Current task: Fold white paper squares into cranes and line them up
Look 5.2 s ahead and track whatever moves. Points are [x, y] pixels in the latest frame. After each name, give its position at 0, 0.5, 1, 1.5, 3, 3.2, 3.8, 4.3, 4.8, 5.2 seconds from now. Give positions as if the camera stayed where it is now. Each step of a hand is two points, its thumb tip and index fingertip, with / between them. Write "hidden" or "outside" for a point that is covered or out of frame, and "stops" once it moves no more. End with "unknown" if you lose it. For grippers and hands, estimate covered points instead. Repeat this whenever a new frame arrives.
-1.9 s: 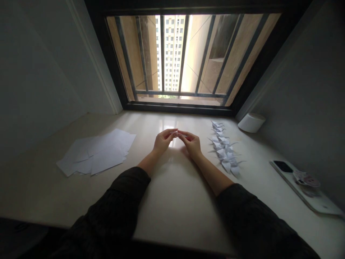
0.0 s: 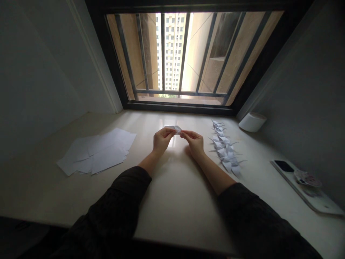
left hand: [176, 133]/[175, 131] [176, 132]/[175, 131] [175, 132]/[174, 130] [176, 132]/[172, 131] [176, 134]/[171, 130] [178, 135]/[171, 124] [177, 136]/[177, 131] stops

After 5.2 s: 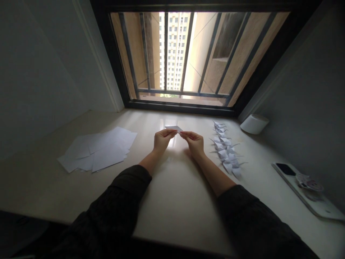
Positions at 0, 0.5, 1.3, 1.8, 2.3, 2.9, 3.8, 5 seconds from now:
left hand: [177, 133]/[177, 131] [177, 132]/[177, 129] [178, 132]/[172, 133] [174, 130]/[169, 133] [175, 134]/[173, 132] [176, 132]/[174, 127] [178, 134]/[179, 133] [177, 133]/[177, 132]

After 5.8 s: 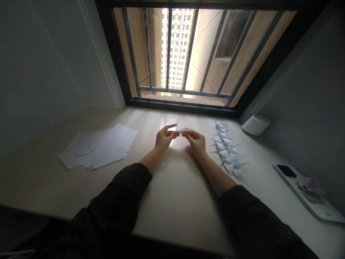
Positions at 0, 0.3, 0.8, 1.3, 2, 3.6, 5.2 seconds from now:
partly folded white paper crane: [182, 131] [183, 130] [185, 129] [184, 130] [186, 129] [190, 132] hidden
left hand: [179, 132]/[178, 127] [180, 133]/[179, 128] [181, 132]/[180, 128] [179, 129]/[180, 126] [181, 132]/[179, 128] [185, 137]/[184, 137] [175, 127]/[175, 128]

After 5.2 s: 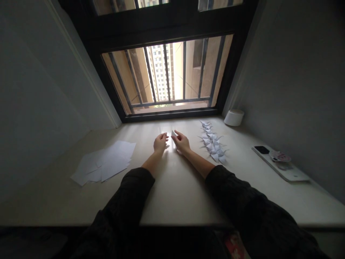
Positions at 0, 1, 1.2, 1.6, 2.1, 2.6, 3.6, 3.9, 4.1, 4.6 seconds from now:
left hand: [166, 133]/[167, 134] [173, 141]/[172, 136] [172, 142]/[171, 136] [172, 141]/[172, 137] [170, 140]/[170, 136] [171, 140]/[170, 136] [172, 139]/[171, 141] [171, 139]/[170, 140] [171, 139]/[168, 135] [171, 138]/[171, 140]

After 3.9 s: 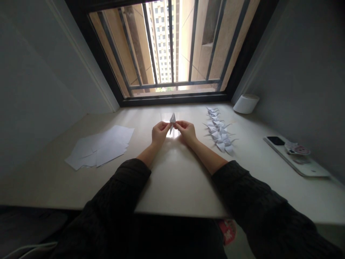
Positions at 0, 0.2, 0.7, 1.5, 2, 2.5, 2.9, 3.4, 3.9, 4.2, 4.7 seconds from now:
left hand: [172, 124]/[171, 126] [172, 124]/[169, 121] [172, 124]/[172, 126] [168, 121]/[170, 124] [169, 120]/[170, 124] [165, 120]/[167, 125] [166, 120]/[168, 126] stops

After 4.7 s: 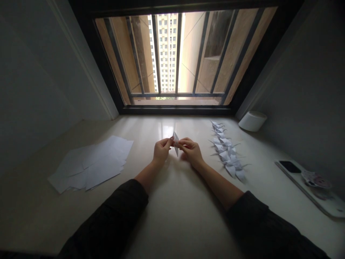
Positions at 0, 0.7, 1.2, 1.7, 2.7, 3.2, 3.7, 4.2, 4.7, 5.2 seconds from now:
left hand: [174, 138]/[177, 143] [176, 139]/[178, 142] [175, 138]/[176, 140] [175, 138]/[175, 142] [172, 136]/[174, 138] [172, 136]/[175, 138] [174, 137]/[176, 136] [176, 139]/[177, 139] stops

